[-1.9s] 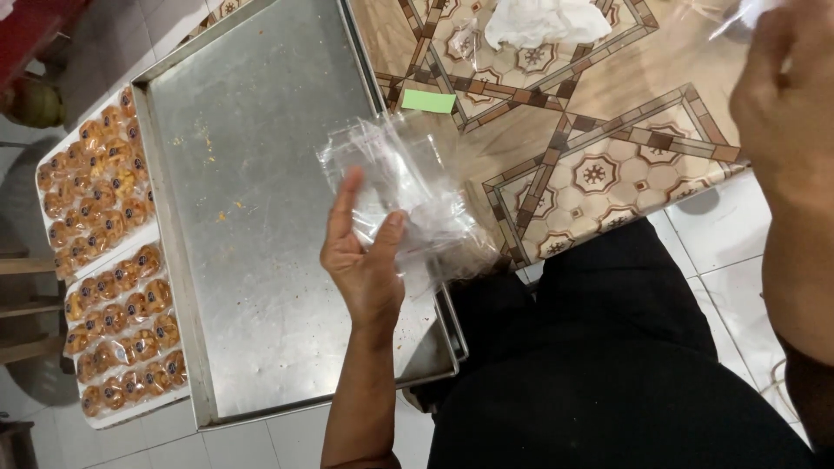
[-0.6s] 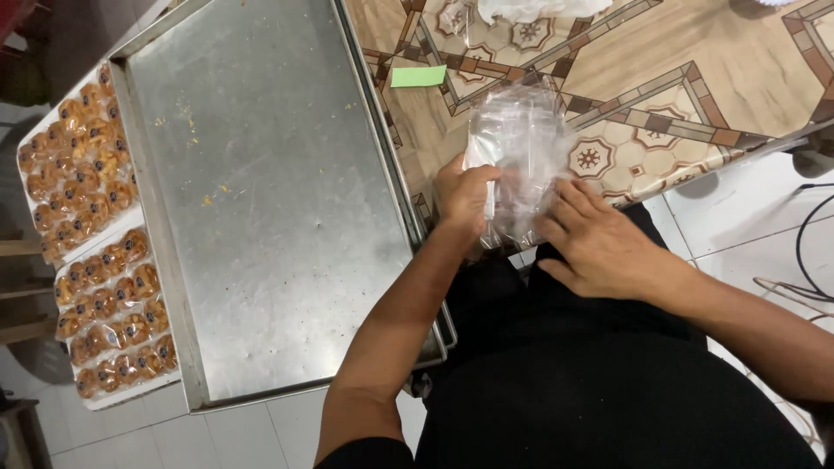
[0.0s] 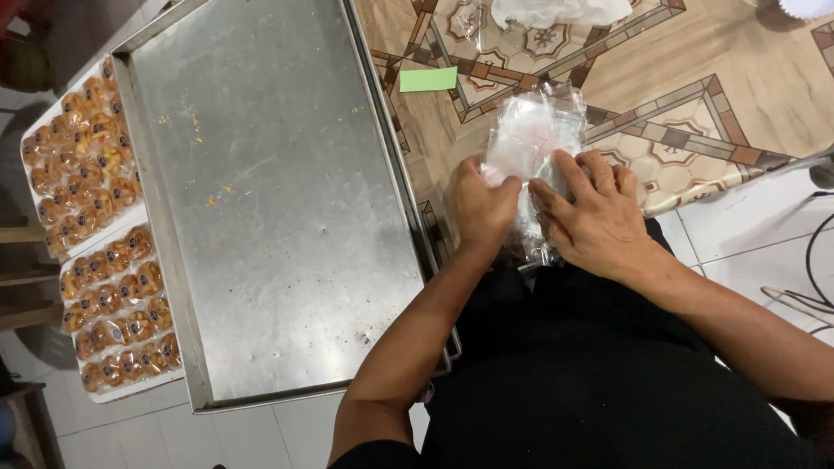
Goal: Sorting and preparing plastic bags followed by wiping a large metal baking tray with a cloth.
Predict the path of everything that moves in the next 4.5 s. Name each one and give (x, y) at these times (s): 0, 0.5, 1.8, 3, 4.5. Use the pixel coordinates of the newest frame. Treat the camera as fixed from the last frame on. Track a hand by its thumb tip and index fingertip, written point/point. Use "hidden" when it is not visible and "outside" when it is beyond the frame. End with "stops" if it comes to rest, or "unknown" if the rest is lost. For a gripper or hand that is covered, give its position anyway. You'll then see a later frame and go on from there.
stack of clear plastic bags: (534, 163) (534, 171) (535, 207) stops
crumpled white cloth: (558, 12) (558, 12) (558, 12) outside outside
left hand: (516, 181)/(482, 160) (516, 183)/(509, 177) (502, 197)/(518, 184) stops
right hand: (545, 212)/(534, 183) (551, 212)/(534, 185) (464, 47)/(444, 9) outside (562, 12)/outside

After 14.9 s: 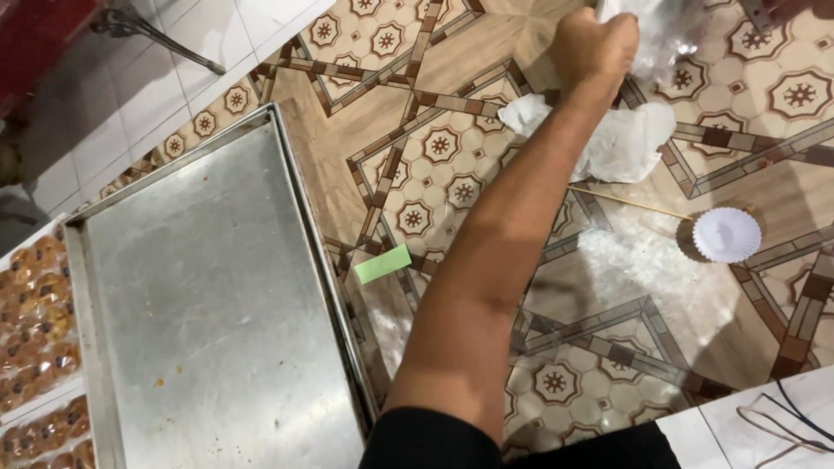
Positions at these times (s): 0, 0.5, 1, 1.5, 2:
crumpled white cloth: (610, 138) (610, 138) (527, 138) (402, 344) (321, 419)
large metal baking tray: (208, 326) (208, 326) (208, 326) (248, 373) (156, 434)

